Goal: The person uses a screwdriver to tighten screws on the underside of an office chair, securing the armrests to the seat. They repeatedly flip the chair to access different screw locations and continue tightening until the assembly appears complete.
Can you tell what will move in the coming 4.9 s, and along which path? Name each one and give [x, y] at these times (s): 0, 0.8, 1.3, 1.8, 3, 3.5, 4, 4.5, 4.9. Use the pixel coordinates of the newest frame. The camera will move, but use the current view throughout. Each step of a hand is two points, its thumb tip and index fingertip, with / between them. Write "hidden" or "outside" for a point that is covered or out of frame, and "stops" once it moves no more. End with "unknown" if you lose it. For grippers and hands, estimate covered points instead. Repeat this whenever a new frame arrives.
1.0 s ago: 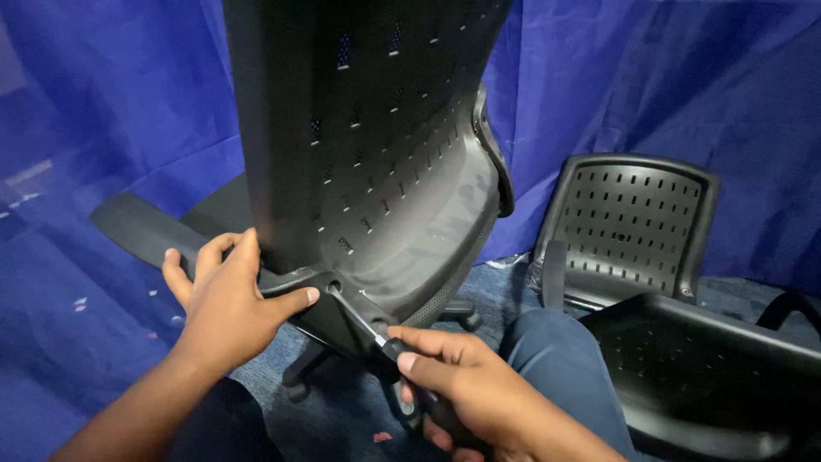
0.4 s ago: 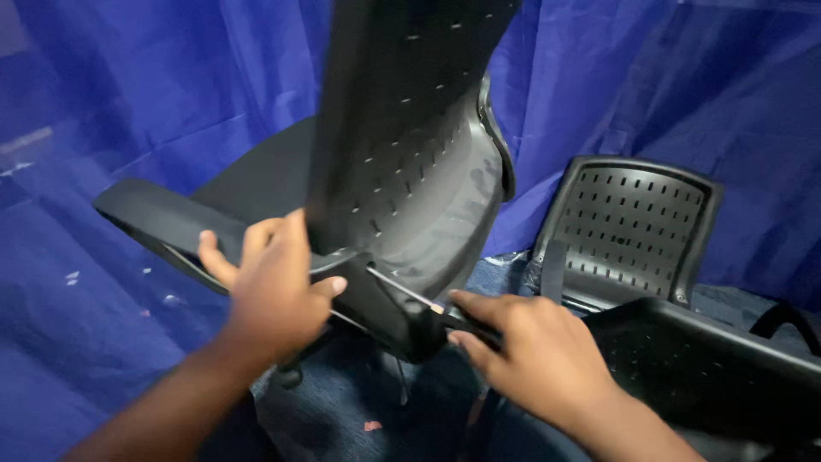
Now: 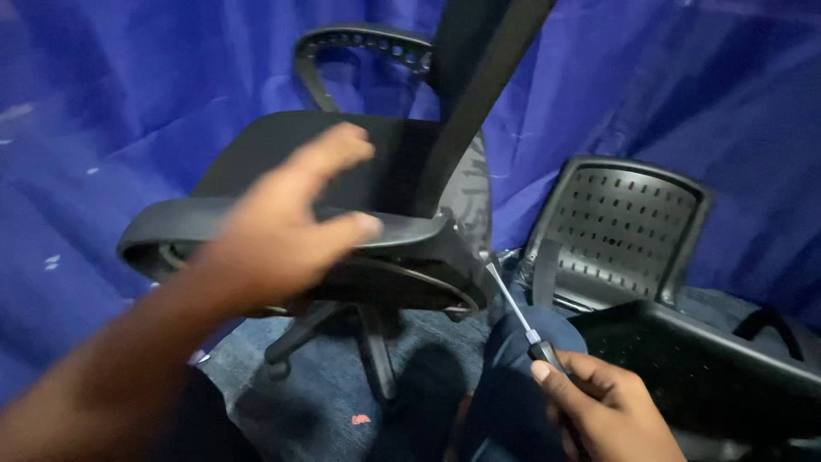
black swivel office chair: [366, 205] [376, 175] [379, 173] [373, 200] outside stops
black-handled flathead screwdriver: [543, 355] [560, 341] [561, 349] [590, 332] [642, 427] outside outside outside outside
left hand: [375, 227]/[364, 153] [366, 248]/[378, 178] [395, 248]/[417, 171] [400, 281]/[368, 190] outside/[139, 276] outside/[335, 347] outside outside outside
right hand: [535, 368]/[531, 374] [553, 351]/[547, 358] [556, 359]/[550, 357] [581, 337]/[564, 331] [653, 423]/[577, 408] outside outside outside [254, 446]/outside

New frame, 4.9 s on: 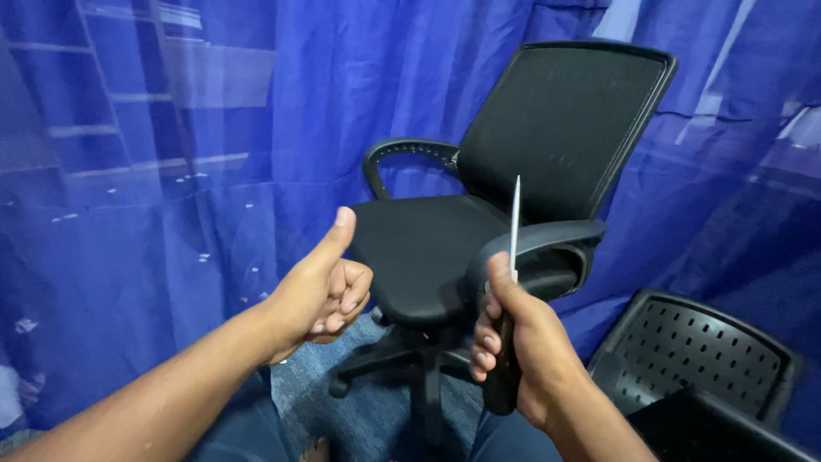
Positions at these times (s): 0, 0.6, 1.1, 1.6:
black-handled flathead screwdriver: [509, 295] [560, 318] [623, 338] [623, 317]
left hand: [342, 210]/[341, 302] [428, 333]/[441, 249] [448, 308]/[458, 228] [467, 297]/[469, 218]
right hand: [497, 256]/[496, 316] [526, 325]/[564, 318] [589, 351]/[634, 329] [587, 323]/[633, 309]

